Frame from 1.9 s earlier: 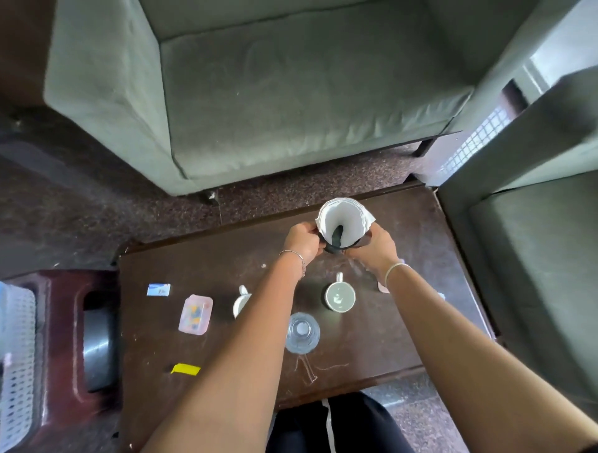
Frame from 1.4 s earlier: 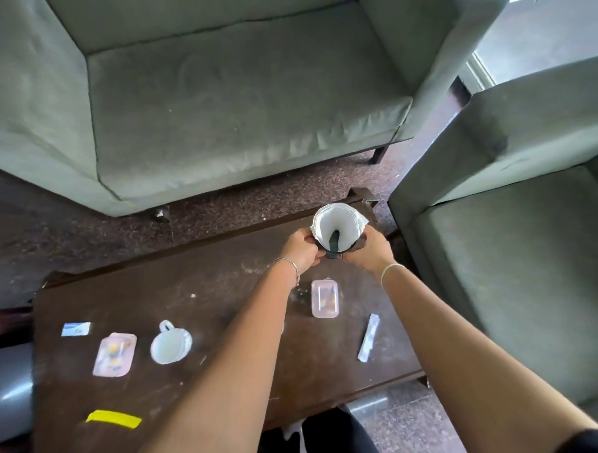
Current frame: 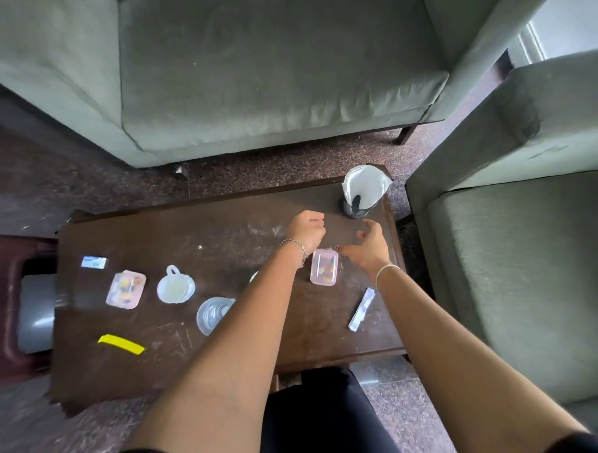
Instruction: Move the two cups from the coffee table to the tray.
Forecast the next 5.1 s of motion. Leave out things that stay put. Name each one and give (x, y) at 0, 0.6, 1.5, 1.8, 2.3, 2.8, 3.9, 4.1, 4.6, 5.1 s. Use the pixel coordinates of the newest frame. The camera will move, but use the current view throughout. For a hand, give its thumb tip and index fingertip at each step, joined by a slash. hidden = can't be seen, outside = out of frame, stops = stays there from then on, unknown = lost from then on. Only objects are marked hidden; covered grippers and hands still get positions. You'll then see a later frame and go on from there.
clear drinking glass: (215, 316) (215, 316) (223, 314) (225, 313) (226, 291) stops
small white cup: (176, 288) (176, 288) (176, 288) (176, 288) (176, 288) (176, 288) (181, 285) (178, 288) (180, 318) (204, 335)
left hand: (319, 234)/(323, 219) (191, 315)/(201, 298) (220, 333)/(211, 295) (217, 331)/(213, 296) (215, 310)/(213, 281) (205, 312)/(196, 275) (181, 302)/(177, 270) (179, 304)/(174, 278) (190, 331)/(175, 307) (213, 343)/(192, 319)
right hand: (335, 247)/(364, 222) (237, 324)/(255, 289) (220, 330)/(226, 295) (220, 326)/(225, 302) (226, 303)/(228, 282) (228, 313)/(238, 277) (189, 351)/(193, 337) (193, 348)/(195, 336) (244, 320)/(255, 315) (258, 305)/(263, 265)

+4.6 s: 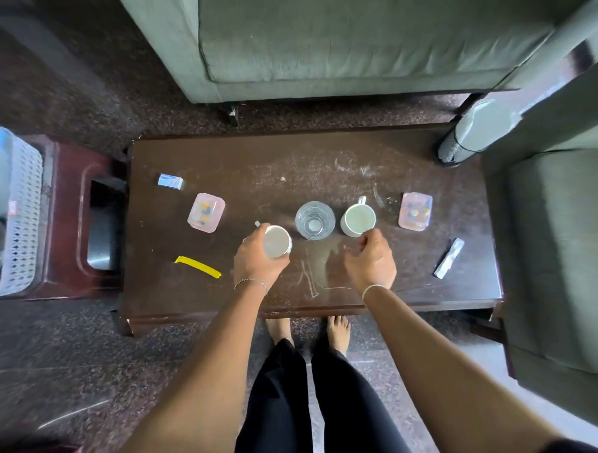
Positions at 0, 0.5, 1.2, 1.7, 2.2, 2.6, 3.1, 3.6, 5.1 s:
small white cup: (276, 241) (294, 263) (292, 266) (196, 309) outside outside outside outside outside
larger white cup: (359, 219) (354, 221) (372, 220) (312, 218) outside outside outside outside outside
left hand: (290, 253)/(273, 228) (305, 271)/(283, 245) (307, 278)/(281, 247) (238, 312)/(197, 281) outside outside outside outside outside
right hand: (347, 248)/(360, 243) (350, 240)/(359, 200) (365, 237)/(384, 200) (285, 257)/(315, 179) outside outside outside outside outside

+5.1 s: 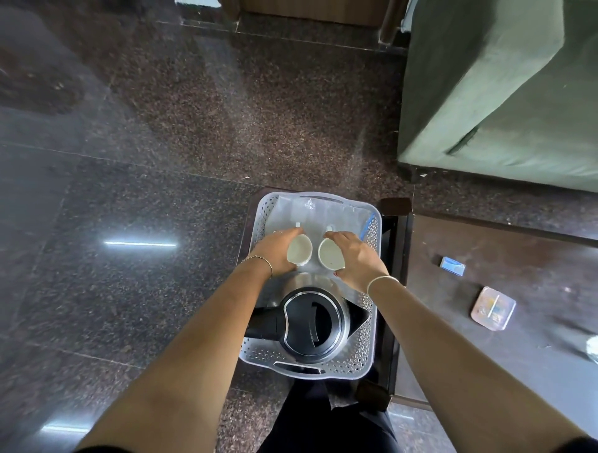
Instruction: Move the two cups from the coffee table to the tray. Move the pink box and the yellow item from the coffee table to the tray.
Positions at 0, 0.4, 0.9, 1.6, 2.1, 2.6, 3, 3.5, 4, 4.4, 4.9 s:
pink plastic box: (492, 309) (492, 309) (492, 309) (493, 309) (487, 303) (487, 304) (465, 327) (431, 343) (469, 333) (494, 293) (365, 235)
long yellow strip: (473, 359) (473, 359) (473, 359) (473, 359) (473, 359) (473, 359) (473, 359) (470, 356) (515, 348) (545, 312) (463, 265)
left hand: (296, 267)/(301, 229) (285, 244)/(302, 219) (447, 257)/(445, 236) (497, 324)/(478, 305) (501, 322)/(498, 307) (529, 323)/(507, 316) (479, 334)/(475, 336) (437, 347)/(437, 351) (475, 342)/(470, 338) (507, 302)/(497, 292) (363, 229)/(364, 244)
right hand: (338, 272)/(327, 234) (367, 267)/(358, 222) (493, 312)/(500, 289) (518, 334)/(512, 323) (497, 320)/(493, 308) (513, 331)/(509, 313) (508, 379)/(499, 361) (495, 379)/(489, 368) (511, 372)/(515, 359) (545, 348)/(573, 280) (470, 267)/(480, 237)

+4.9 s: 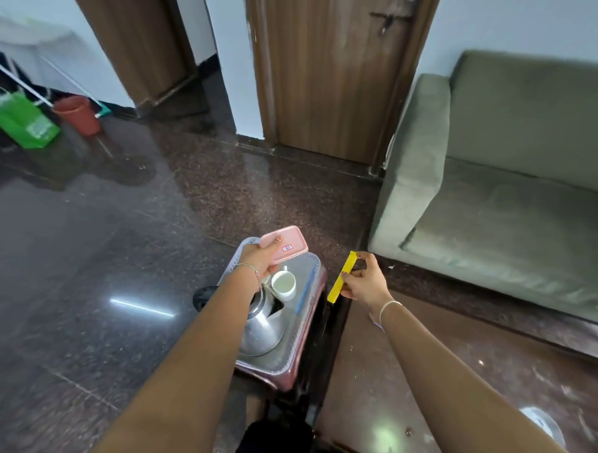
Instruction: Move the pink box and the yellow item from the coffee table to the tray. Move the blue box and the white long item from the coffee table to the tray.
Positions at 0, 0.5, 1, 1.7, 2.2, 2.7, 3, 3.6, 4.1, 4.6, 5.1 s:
pink plastic box: (284, 245) (251, 242) (255, 244) (259, 250) (262, 252) (262, 256) stops
long yellow strip: (342, 276) (307, 279) (302, 290) (300, 298) stops
left hand: (280, 238)/(280, 246) (245, 238)/(245, 242) (248, 242)/(247, 246) (249, 246)/(246, 248) (260, 253)/(253, 241) (248, 251)/(253, 241) (252, 255)/(261, 244) (257, 259)/(266, 242) (307, 256)/(310, 244) (393, 339)/(392, 324) (383, 338)/(379, 324)
right hand: (343, 275)/(350, 259) (308, 268)/(312, 259) (305, 277)/(308, 270) (303, 281)/(305, 280) (304, 283)/(306, 287) (306, 281)/(308, 285) (308, 282)/(309, 285) (315, 282)/(312, 282) (358, 305)/(355, 307) (447, 389)/(444, 385) (414, 355)/(413, 345)

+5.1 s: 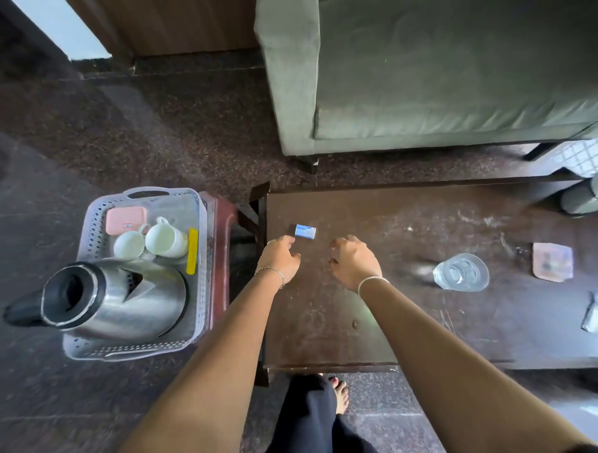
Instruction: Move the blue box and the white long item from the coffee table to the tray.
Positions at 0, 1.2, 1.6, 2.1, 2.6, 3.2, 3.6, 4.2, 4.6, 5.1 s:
small blue box: (305, 232) (340, 237) (413, 258) (572, 285) outside (564, 301) (574, 298) (517, 323) (315, 352) (131, 297)
long white packet: (591, 315) (591, 315) (591, 315) (591, 315) (591, 315) (594, 307) outside (569, 322) (375, 331) (202, 266)
left hand: (297, 253)/(292, 239) (332, 239)/(323, 239) (411, 256)/(409, 250) (577, 282)/(572, 276) outside (568, 295)/(563, 290) (580, 295)/(570, 288) (524, 327)/(522, 321) (316, 357)/(313, 342) (127, 296)/(119, 290)
right hand: (334, 257)/(332, 246) (340, 254)/(347, 241) (415, 279)/(427, 267) outside outside outside outside (569, 336)/(573, 329) (369, 349)/(368, 342) (193, 287)/(195, 276)

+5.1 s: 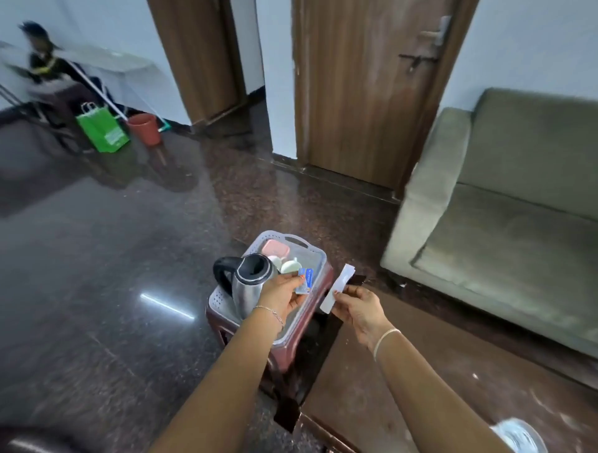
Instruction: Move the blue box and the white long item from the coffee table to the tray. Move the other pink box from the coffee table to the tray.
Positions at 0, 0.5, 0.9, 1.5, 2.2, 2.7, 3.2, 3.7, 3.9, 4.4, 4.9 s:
small blue box: (305, 280) (260, 221) (251, 233) (256, 253) (259, 262) (259, 262) hidden hidden hidden hidden hidden
long white packet: (337, 288) (314, 259) (303, 250) (308, 273) (307, 281) (304, 283) (304, 283) hidden hidden hidden hidden
left hand: (304, 278)/(304, 273) (259, 222)/(258, 218) (250, 234)/(250, 233) (254, 253)/(252, 250) (252, 261)/(254, 257) (254, 256)/(256, 255) (274, 238)/(277, 241) (369, 289)/(373, 290) (433, 356)/(440, 359) outside outside
right hand: (332, 294)/(332, 290) (313, 261)/(314, 261) (301, 254)/(302, 252) (306, 274)/(308, 274) (311, 283)/(312, 284) (307, 281)/(313, 282) (315, 277)/(317, 278) (401, 319)/(404, 332) (486, 395)/(487, 405) outside outside

